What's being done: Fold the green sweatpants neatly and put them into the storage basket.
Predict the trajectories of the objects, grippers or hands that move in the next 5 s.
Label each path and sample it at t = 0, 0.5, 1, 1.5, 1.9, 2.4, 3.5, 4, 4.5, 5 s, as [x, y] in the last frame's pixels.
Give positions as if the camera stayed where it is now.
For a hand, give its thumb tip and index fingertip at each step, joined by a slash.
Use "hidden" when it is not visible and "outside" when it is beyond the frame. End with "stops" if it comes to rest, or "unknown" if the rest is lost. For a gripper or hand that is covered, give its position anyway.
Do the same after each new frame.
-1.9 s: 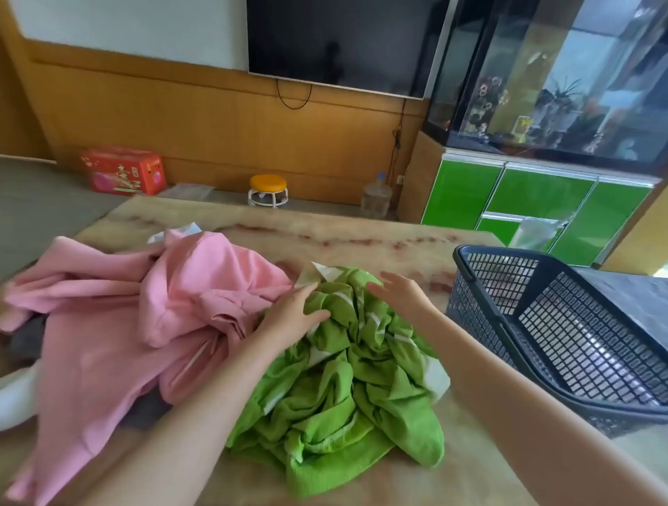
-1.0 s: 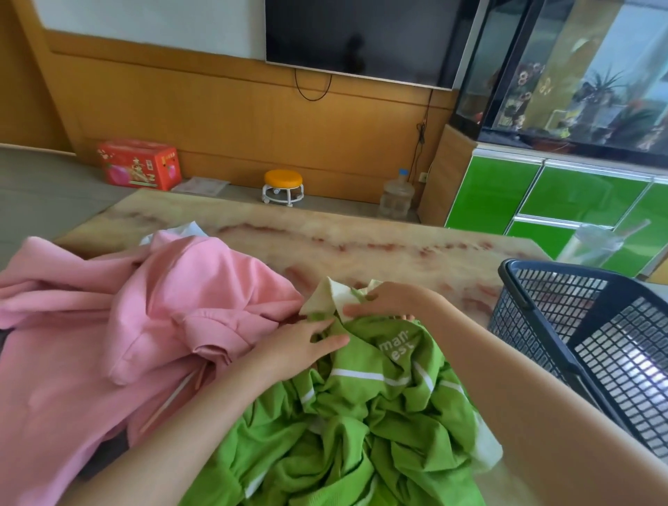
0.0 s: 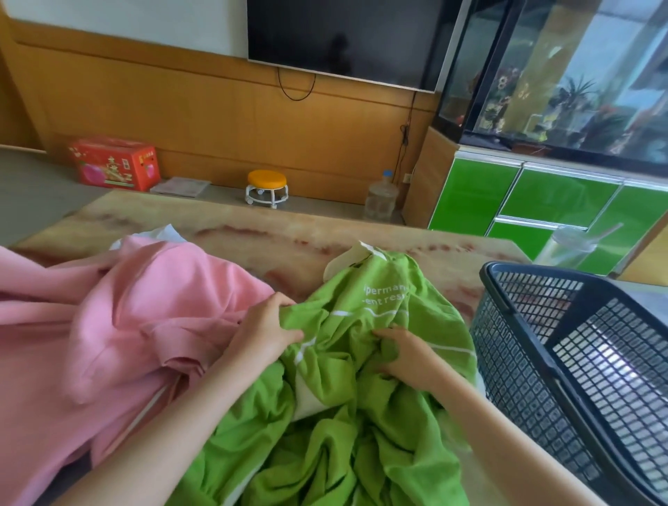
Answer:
green hoodie with white trim: [344, 396] [334, 407] [338, 415] [341, 454] outside outside [332, 503] [310, 452] [280, 418] [295, 440]
left hand: [303, 331]/[295, 303] [221, 306]/[261, 274] outside/[343, 415] outside/[284, 437] outside outside outside [110, 331]/[104, 314] [26, 277]/[27, 230] [97, 383]/[84, 361]
right hand: [373, 364]/[371, 326] [432, 380]/[406, 352] outside/[348, 465] outside outside outside [181, 432]/[190, 382] [223, 350]/[231, 310] [187, 309]/[192, 256] [138, 448]/[149, 450]

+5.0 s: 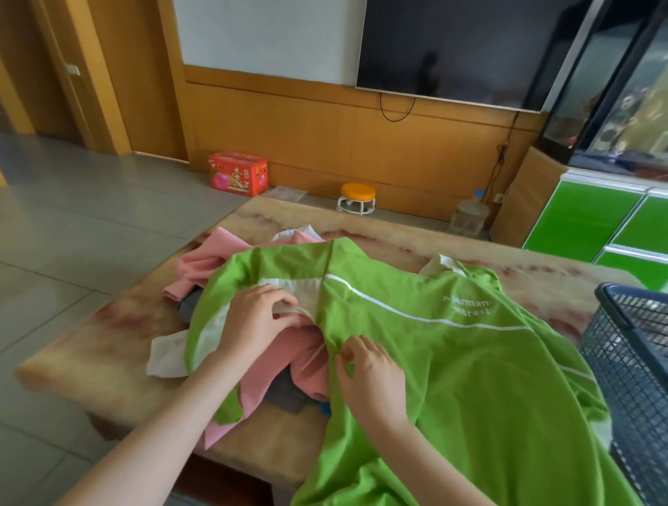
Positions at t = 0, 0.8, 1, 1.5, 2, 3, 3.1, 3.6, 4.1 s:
green hoodie with white trim: [444, 381] [428, 376] [416, 366] [394, 342] [394, 347] [385, 350] [385, 351] [386, 345] [391, 346]
left hand: [303, 322]/[296, 307] [267, 293]/[289, 279] [332, 253]/[339, 241] [350, 232]/[349, 228] [426, 269]/[422, 257] [408, 285]/[390, 289] [410, 290]/[400, 293] [401, 256]/[390, 261] [411, 268]/[394, 263]
right hand: [332, 367]/[342, 368] [368, 322]/[362, 323] [392, 274]/[387, 272] [383, 263]/[384, 259] [466, 272]/[466, 267] [416, 277]/[436, 268] [430, 273]/[436, 272] [456, 260]/[457, 262] [444, 266]/[456, 267]

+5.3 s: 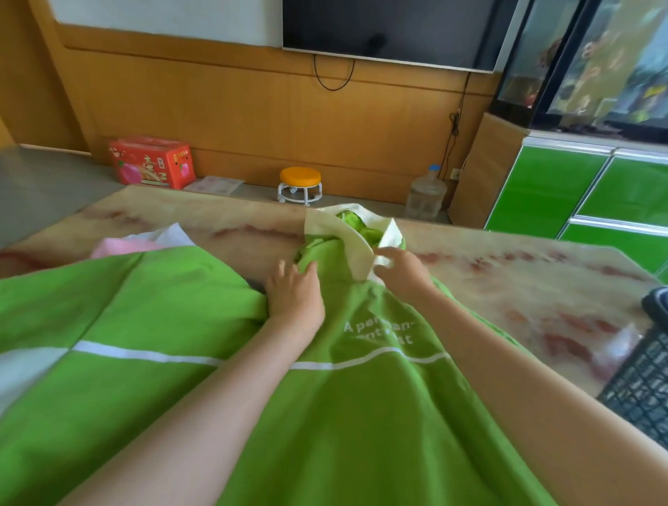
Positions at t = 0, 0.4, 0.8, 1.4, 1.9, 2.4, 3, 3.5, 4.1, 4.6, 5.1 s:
green hoodie with white trim: [297, 412] [320, 410] [314, 410] [334, 422] outside outside outside outside outside outside outside
left hand: [311, 283]/[313, 254] [361, 319]/[345, 294] [372, 314]/[354, 284] [420, 376]/[414, 334] outside outside [449, 490]/[469, 461] outside outside outside outside
right hand: [375, 268]/[376, 250] [441, 310]/[451, 293] [465, 305]/[476, 324] [514, 345]/[519, 316] outside outside [628, 478]/[624, 471] [631, 441]/[584, 392] [583, 438]/[552, 403] [582, 497]/[548, 457] outside

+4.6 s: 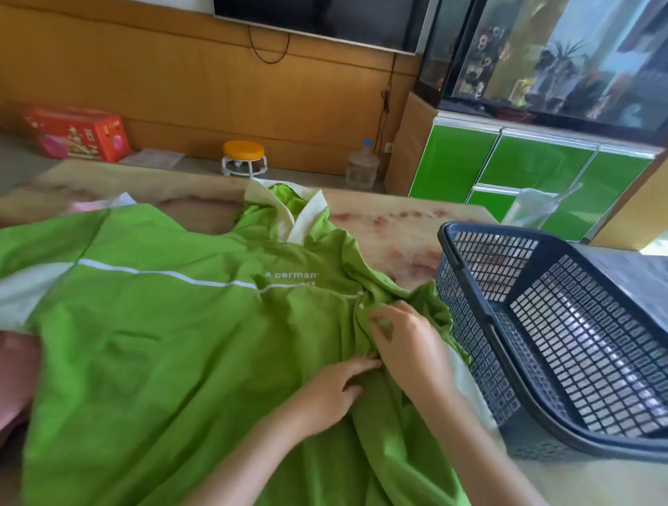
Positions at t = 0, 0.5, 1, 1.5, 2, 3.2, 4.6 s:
green hoodie with white trim: [235, 355] [250, 364] [255, 364] [261, 365] [257, 350] [271, 338] [245, 319]
left hand: [361, 380]/[384, 353] [380, 397]/[373, 342] [413, 418]/[394, 358] [357, 411]/[348, 350] [348, 350]/[333, 304] [244, 237]/[229, 238] [305, 283]/[297, 255]
right hand: [374, 320]/[365, 308] [437, 361]/[428, 348] [414, 356]/[419, 334] [433, 377]/[424, 356] [409, 268]/[404, 262] [349, 248]/[361, 225] [286, 212]/[304, 204]

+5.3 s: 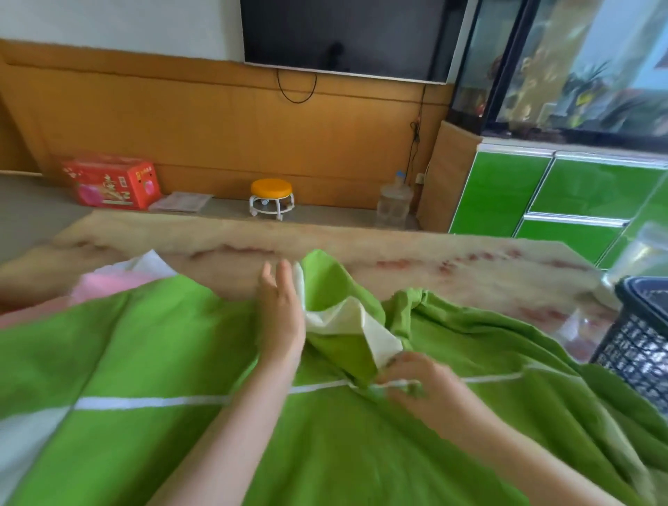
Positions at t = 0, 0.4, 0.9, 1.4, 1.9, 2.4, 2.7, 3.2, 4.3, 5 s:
green hoodie with white trim: [318, 417] [344, 416] [338, 437] [351, 460] [358, 477] [360, 480] [365, 485] [363, 503] outside outside
left hand: [285, 263]/[270, 259] [329, 323]/[313, 300] [349, 483]/outside [364, 426]/[342, 384] [326, 486]/[341, 476] [417, 373]/[421, 375] outside [380, 502]/[341, 477] outside/[353, 495] outside/[371, 462]
right hand: [386, 394]/[370, 386] [367, 416]/[359, 355] [491, 471]/[469, 424] [397, 451]/[425, 434] outside [471, 394]/[467, 394] [502, 442]/[498, 428] outside/[495, 472] outside outside

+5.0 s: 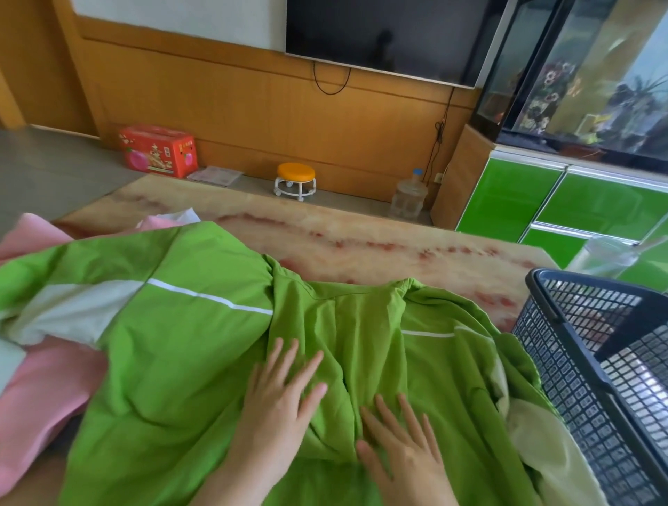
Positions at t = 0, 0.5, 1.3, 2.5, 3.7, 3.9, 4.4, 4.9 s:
green hoodie with white trim: [313, 381] [310, 373] [313, 357] [285, 418] [241, 463] [241, 463] [243, 468] [248, 463]
left hand: [318, 383]/[317, 355] [314, 372]/[319, 362] [309, 276]/[311, 260] outside outside/[2, 319] [10, 378]/[29, 334] outside/[11, 364] [44, 328]/[32, 275]
right hand: [355, 441]/[355, 402] [347, 421]/[346, 379] [350, 304]/[372, 274] [77, 400]/[96, 335] outside/[68, 336] [5, 443]/[69, 359] [130, 343]/[131, 357] [196, 309]/[206, 309]

